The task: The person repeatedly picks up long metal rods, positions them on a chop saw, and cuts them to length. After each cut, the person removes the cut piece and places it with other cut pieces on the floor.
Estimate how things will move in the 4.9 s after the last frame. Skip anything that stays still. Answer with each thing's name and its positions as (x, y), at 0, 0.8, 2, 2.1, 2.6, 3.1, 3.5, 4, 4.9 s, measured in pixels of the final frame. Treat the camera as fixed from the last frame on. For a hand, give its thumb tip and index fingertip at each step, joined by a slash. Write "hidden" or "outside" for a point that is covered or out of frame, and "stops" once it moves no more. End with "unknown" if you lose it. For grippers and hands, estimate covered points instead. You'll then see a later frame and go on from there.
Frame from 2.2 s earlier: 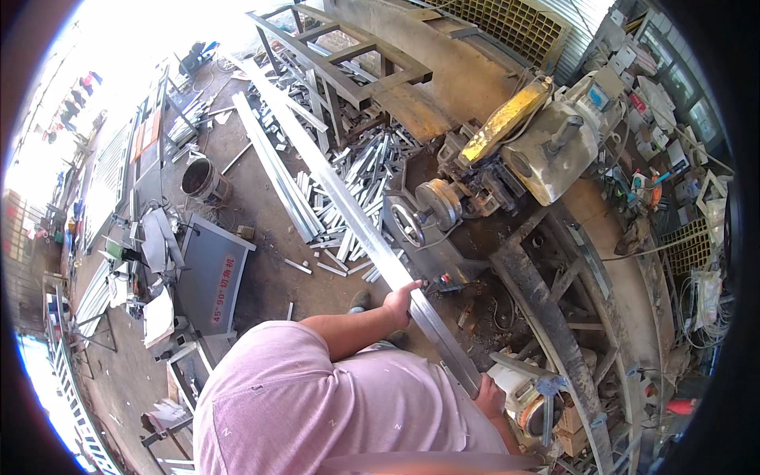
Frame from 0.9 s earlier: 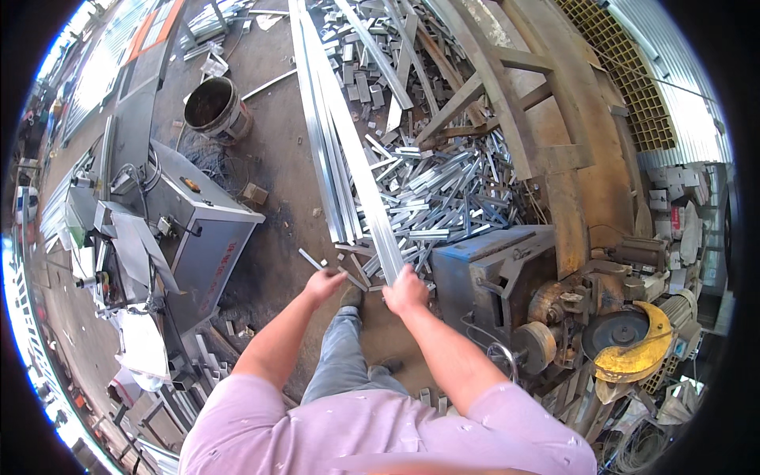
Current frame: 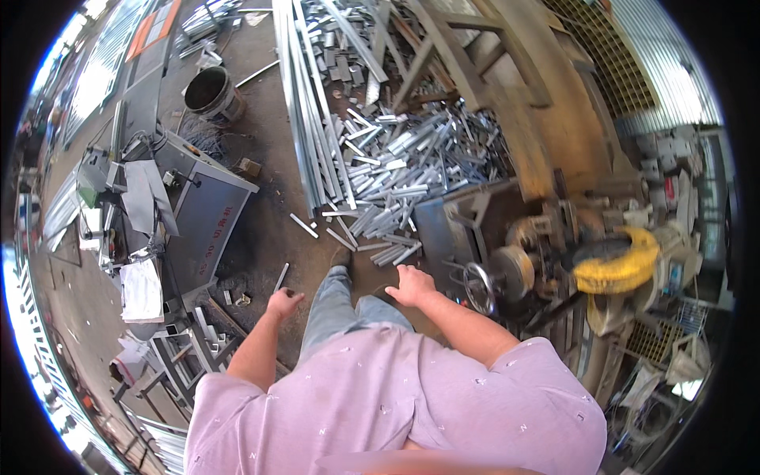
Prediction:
long silver rectangular metal tube: hidden outside outside outside outside outside outside (601, 123) (607, 138)
left hand: (303, 296)/(290, 295) (371, 218)/(353, 208) (481, 115)/(440, 79) (480, 115)/(440, 80) (466, 108)/(431, 71) (445, 33)/(470, 9) (484, 74)/(503, 72) (542, 240)/(564, 229) (505, 113)/(526, 106)
right hand: (387, 290)/(402, 269) (512, 323)/(519, 297) (552, 7)/(561, 13) (547, 11)/(554, 17) (498, 29)/(509, 33) (508, 143)/(526, 138) (531, 303)/(556, 292) (533, 428)/(561, 416) (559, 371)/(564, 358)

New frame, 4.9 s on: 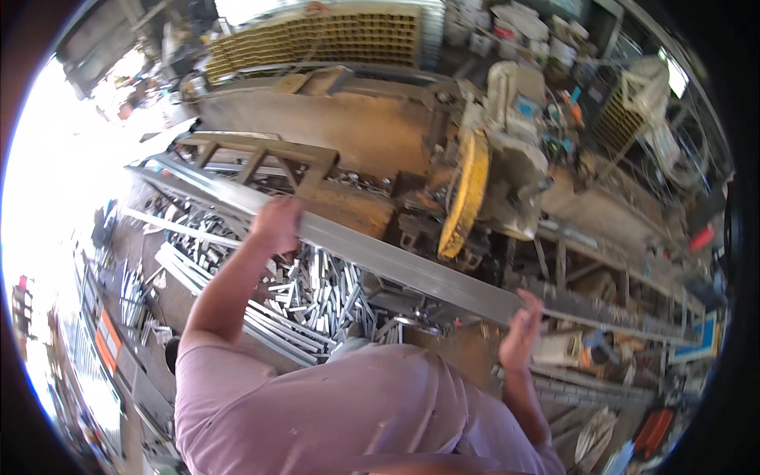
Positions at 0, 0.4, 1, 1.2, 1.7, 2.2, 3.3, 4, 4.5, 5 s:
long silver rectangular metal tube: (285, 217) (282, 204) (291, 180) (298, 178) (298, 189) (317, 196) (330, 186) (354, 199) stops
left hand: (288, 234)/(293, 212) (237, 205)/(243, 191) (265, 176)/(267, 168) (274, 173)/(274, 167) (275, 185)/(275, 176) (289, 189)/(287, 182) (320, 177)/(313, 174) (308, 193)/(317, 177) (318, 194)/(324, 184) (338, 249)/(337, 224)
right hand: (521, 311)/(520, 294) (414, 272)/(430, 252) (422, 338)/(444, 329) (404, 337)/(432, 324) (386, 346)/(426, 326) (377, 351)/(414, 322) (360, 325)/(382, 304) (403, 307)/(411, 316) (402, 308)/(411, 320) (436, 344)/(442, 343)

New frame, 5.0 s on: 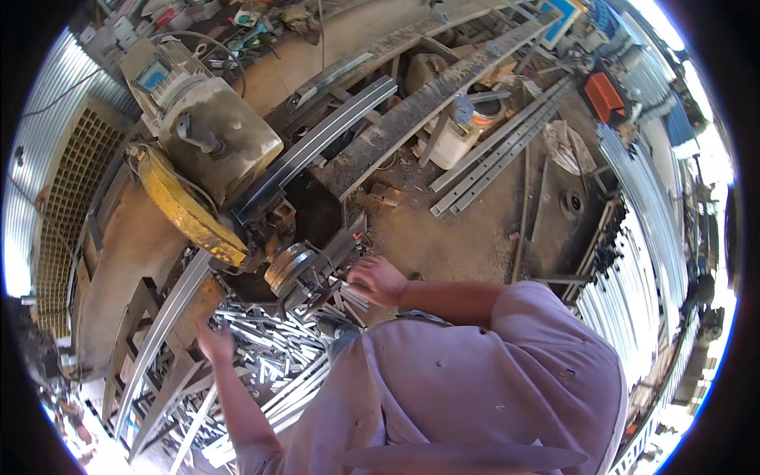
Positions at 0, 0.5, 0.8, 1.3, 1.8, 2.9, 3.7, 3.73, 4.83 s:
long silver rectangular metal tube: (180, 297) (180, 297) (180, 297) (287, 182) (280, 209) (370, 114) (388, 95) (382, 101) (374, 108)
chrome vise handwheel: (323, 297) (323, 297) (312, 291) (306, 286) (339, 202) stops
left hand: (226, 325)/(204, 315) (299, 316)/(285, 322) (320, 300)/(293, 314) (324, 310)/(290, 322) (361, 271)/(326, 267) (398, 97)/(382, 84) (407, 90)/(393, 69) (396, 99)/(381, 77) (393, 99)/(381, 80)
right hand: (351, 290)/(355, 281) (451, 242)/(454, 238) (414, 213)/(414, 200) (328, 159)/(312, 138) (338, 154)/(323, 139) (455, 70)/(461, 68) stops

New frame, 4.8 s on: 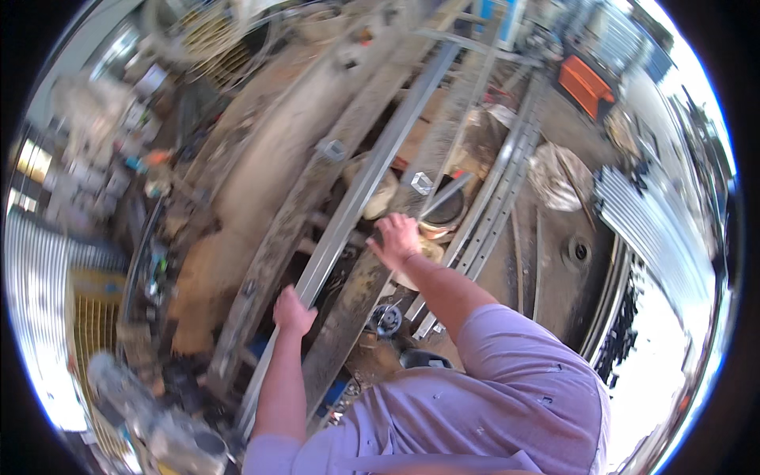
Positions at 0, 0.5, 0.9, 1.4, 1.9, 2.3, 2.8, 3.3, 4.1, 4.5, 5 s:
long silver rectangular metal tube: (311, 283) (256, 391) (260, 392) (262, 385) stops
left hand: (312, 310)/(291, 288) (333, 431)/(313, 423) outside (327, 469)/(321, 474) (336, 459)/(334, 460) outside outside (329, 474)/outside (330, 471)/outside stops
right hand: (369, 241)/(379, 223) (312, 336)/(281, 313) (314, 303)/(297, 296) (317, 298)/(300, 291) (312, 301)/(297, 294) (313, 301)/(298, 293) (313, 315)/(293, 299) (312, 317)/(296, 302) (315, 311)/(298, 296) (314, 310)/(298, 294) (315, 302)/(299, 291)

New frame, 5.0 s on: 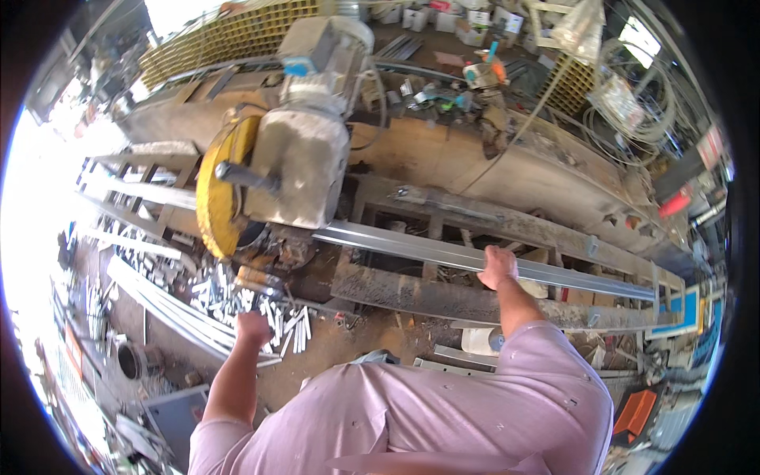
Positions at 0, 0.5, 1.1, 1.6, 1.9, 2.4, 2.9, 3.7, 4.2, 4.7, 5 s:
long silver rectangular metal tube: (362, 236) (357, 235) (357, 231) (348, 224) (348, 224) (350, 224) stops
right hand: (481, 271)/(488, 254) (483, 268)/(490, 253) (487, 266)/(492, 250) (491, 265)/(495, 250) stops

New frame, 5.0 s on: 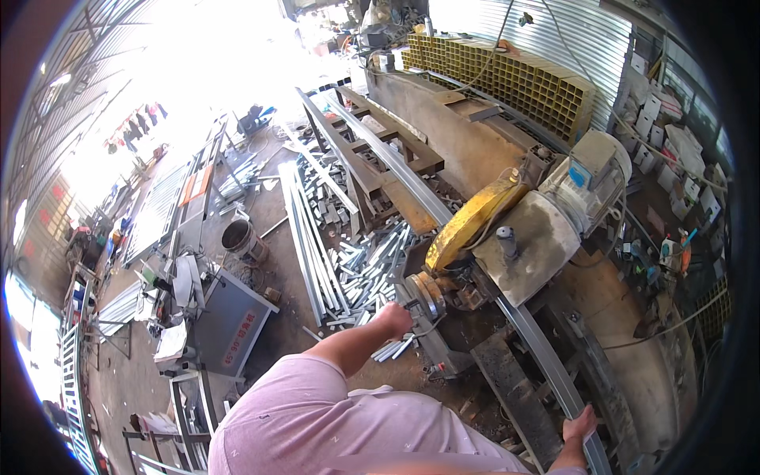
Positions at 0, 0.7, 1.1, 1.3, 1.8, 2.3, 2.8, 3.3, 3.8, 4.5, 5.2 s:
long silver rectangular metal tube: (514, 312) (514, 312) (513, 313) (517, 315) (520, 330) (519, 330) (521, 333) (521, 331) (519, 333) (514, 315) (514, 315)
chrome vise handwheel: (404, 311) (403, 310) (402, 310) (403, 310) (392, 309) (389, 304) (387, 302) (383, 298) (378, 297) (398, 311) (399, 307)
left hand: (397, 337)/(395, 329) (395, 332)/(395, 329) (394, 333)/(393, 329) (394, 331)/(393, 327) (390, 332)/(384, 323) (386, 330)/(381, 319) (384, 330)/(378, 314) (383, 329)/(376, 310) (377, 326)/(372, 306) (395, 332)/(393, 326) (407, 319)/(400, 314)
right hand: (573, 418)/(585, 410) (572, 417)/(584, 410) (571, 418)/(584, 409) (571, 419)/(584, 411) (560, 421)/(576, 412) (558, 418)/(575, 408) (558, 418)/(574, 408) (557, 414)/(574, 404) (557, 414)/(572, 403) (545, 419)/(569, 423) (524, 465)/(522, 465)

